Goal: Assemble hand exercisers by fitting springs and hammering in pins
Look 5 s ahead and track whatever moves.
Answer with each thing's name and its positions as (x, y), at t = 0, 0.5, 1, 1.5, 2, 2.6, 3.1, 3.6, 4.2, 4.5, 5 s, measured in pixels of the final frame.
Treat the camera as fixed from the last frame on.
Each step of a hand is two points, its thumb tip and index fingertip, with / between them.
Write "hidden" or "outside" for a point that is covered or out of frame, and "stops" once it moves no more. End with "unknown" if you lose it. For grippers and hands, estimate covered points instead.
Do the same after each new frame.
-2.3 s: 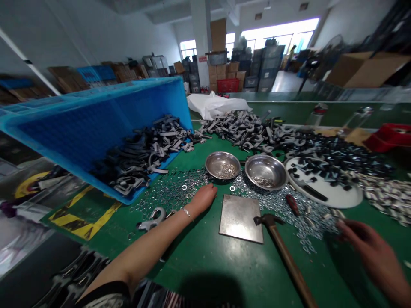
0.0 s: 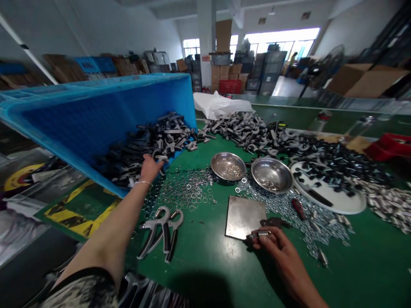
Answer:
steel coil spring: (264, 234) (267, 243) (259, 248) (197, 212) (220, 212) (235, 216) (231, 200) (243, 217) (253, 230) (246, 231) (241, 221)
short gray-black exerciser handle: (161, 159) (240, 236) (254, 270) (200, 236) (227, 225) (241, 228) (237, 219) (249, 239) (254, 244) (248, 248) (247, 242)
black-knobbed adjusting screw: hidden hidden hidden hidden hidden hidden (332, 188) (265, 239) (259, 242) (254, 248) (255, 244)
left hand: (165, 162)/(155, 154) (241, 248)/(244, 229) (260, 291)/(258, 263) (203, 214)/(206, 219) (227, 214)/(230, 215) (244, 218)/(244, 221) (242, 203)/(243, 211) (253, 221)/(256, 229) (260, 237)/(257, 239) (254, 239)/(250, 241) (247, 229)/(250, 232)
right hand: (262, 236)/(258, 232) (263, 244)/(263, 238) (256, 252)/(253, 252) (209, 198)/(208, 200) (238, 218)/(232, 222) (256, 239)/(248, 227) (328, 186)/(325, 189) (274, 253)/(268, 241) (269, 241)/(262, 252) (260, 240)/(252, 277) (253, 256)/(257, 259)

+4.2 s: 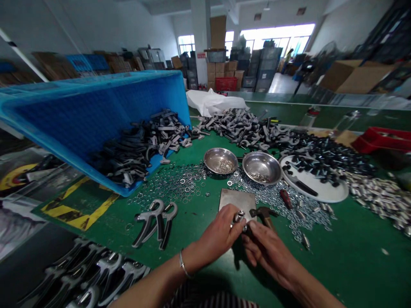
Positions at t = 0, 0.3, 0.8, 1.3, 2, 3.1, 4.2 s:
wooden-handled claw hammer: (270, 226) (270, 226) (270, 226) (270, 226) (270, 226) (276, 234) (280, 230)
steel coil spring: (238, 216) (233, 217) (229, 209) (238, 224) (230, 222) hidden hidden
short gray-black exerciser handle: (241, 229) (236, 234) (234, 229) (237, 240) (236, 237) (236, 206) (237, 206)
black-knobbed adjusting screw: (247, 228) (243, 235) (244, 232) (243, 233) (242, 234) (240, 212) (240, 211)
left hand: (244, 221)/(242, 224) (240, 224)/(236, 226) (233, 215)/(237, 218) (244, 224)/(243, 226) (235, 227)/(236, 229) (262, 172)/(263, 171) (240, 199)/(237, 199)
right hand: (252, 225)/(246, 235) (246, 225)/(238, 258) (238, 238)/(243, 243) (244, 233)/(239, 253) (239, 239)/(241, 249) (275, 238)/(275, 237) (279, 230)/(275, 231)

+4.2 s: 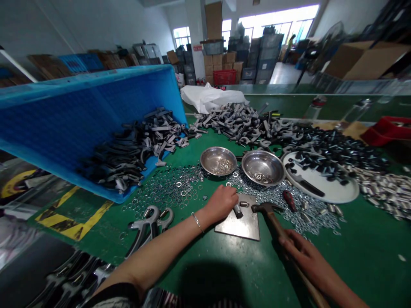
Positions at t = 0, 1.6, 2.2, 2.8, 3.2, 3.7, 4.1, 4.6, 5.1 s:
steel coil spring: hidden hidden (271, 228) (247, 230) (255, 244) (246, 218) (241, 204) stops
short gray-black exerciser handle: (236, 210) hidden (269, 252) (247, 274) (242, 282) (229, 222) stops
hooked gray-black exerciser handle: hidden (256, 143) (244, 183) (229, 256) (237, 263) (226, 212) (229, 201) stops
black-knobbed adjusting screw: (239, 215) hidden hidden hidden hidden (245, 225) stops
left hand: (239, 203)/(236, 202) (258, 153)/(253, 154) (246, 184)/(243, 166) (238, 227)/(240, 235) (259, 275)/(238, 242) (245, 204)/(236, 197) (260, 172)/(260, 175) (247, 182)/(249, 181) (232, 202)/(232, 206)

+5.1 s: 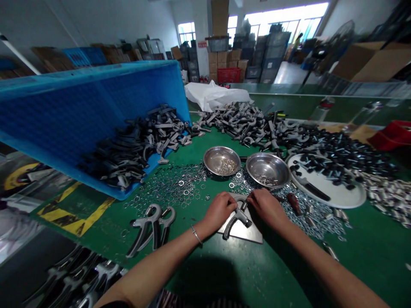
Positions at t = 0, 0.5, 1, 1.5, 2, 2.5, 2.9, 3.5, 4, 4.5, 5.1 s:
wooden-handled claw hammer: (283, 240) (288, 229) (287, 223) (292, 237) (290, 244) stops
red-handled screwdriver: (293, 203) (293, 203) (293, 203) (293, 203) (299, 197) (250, 197) (249, 204) (288, 191) (305, 192) (259, 199) (235, 203)
steel coil spring: (243, 205) (244, 206) (244, 208) (237, 208) (230, 207) stops
short gray-black exerciser handle: (233, 222) (235, 222) (239, 220) (248, 212) (226, 222) (227, 225) (227, 225) (228, 226) (229, 224) (228, 224) (226, 238)
hooked gray-black exerciser handle: (234, 201) (234, 203) (234, 208) (234, 208) (241, 228) (238, 227) (237, 227) (240, 227) (242, 227) (241, 227) (243, 235)
left hand: (236, 204)/(235, 207) (241, 216)/(240, 211) (238, 221)/(241, 207) (238, 216)/(236, 196) (233, 227)/(229, 211) (232, 226)/(227, 214) stops
right hand: (249, 198)/(250, 202) (281, 221)/(287, 222) (273, 222)/(265, 211) (284, 226)/(278, 221) (299, 207)/(305, 210) (240, 200)/(244, 202) (239, 207)/(242, 207) (279, 194)/(283, 200) (287, 199)/(288, 201) (251, 201)/(252, 203) (231, 210)/(232, 209)

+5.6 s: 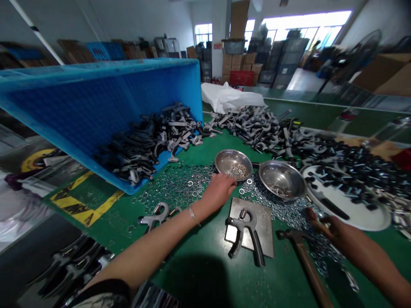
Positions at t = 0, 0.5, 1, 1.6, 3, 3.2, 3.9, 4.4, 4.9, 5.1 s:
wooden-handled claw hammer: (308, 265) (308, 265) (308, 265) (308, 265) (308, 265) (315, 272) (294, 247) (303, 250) (304, 257) (307, 250)
left hand: (235, 189)/(236, 187) (233, 169)/(232, 169) (239, 189)/(239, 188) (247, 226)/(244, 223) (237, 171)/(235, 169) (237, 168)/(239, 169) (234, 205)/(235, 202) (247, 204)/(246, 207) (247, 209)/(244, 210) (248, 212)/(245, 206)
right hand: (310, 219)/(317, 223) (238, 174)/(241, 174) (235, 169)/(238, 169) (267, 225)/(266, 227) (292, 252)/(287, 240) (315, 278)/(322, 286) (287, 259)/(276, 229) (299, 253)/(296, 233) (300, 258)/(295, 238) (300, 256)/(292, 230)

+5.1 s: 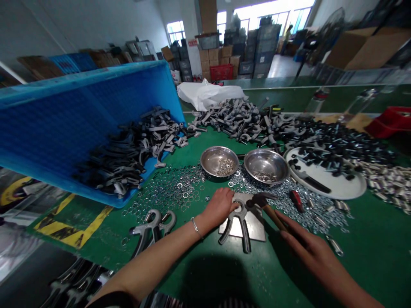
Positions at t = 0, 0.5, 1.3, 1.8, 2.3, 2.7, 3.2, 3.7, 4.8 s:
wooden-handled claw hammer: (284, 228) (280, 221) (285, 235) (285, 235) (285, 235) (288, 234) (288, 236) (295, 241) (264, 232)
steel coil spring: (233, 205) (233, 205) (216, 199) (231, 207) stops
short gray-black exerciser handle: (228, 227) (222, 225) (213, 222) (220, 221) (227, 219) (226, 234) (226, 237) hidden (225, 216)
hooked gray-black exerciser handle: (244, 227) (243, 227) (229, 217) (243, 228) stops
left hand: (237, 203)/(234, 198) (236, 221)/(238, 216) (216, 211)/(216, 199) (244, 230)/(246, 222) (241, 240)/(242, 246) (237, 215)/(233, 216) (238, 215)/(234, 217) (231, 226)/(237, 216) (224, 235)/(224, 237)
right hand: (285, 235)/(277, 212) (277, 218)/(272, 200) (242, 211)/(240, 211) (266, 223)/(266, 229) (250, 239)/(251, 255) (286, 232)/(284, 231) (285, 237)/(283, 230) (283, 227)/(283, 212) (264, 231)/(265, 238)

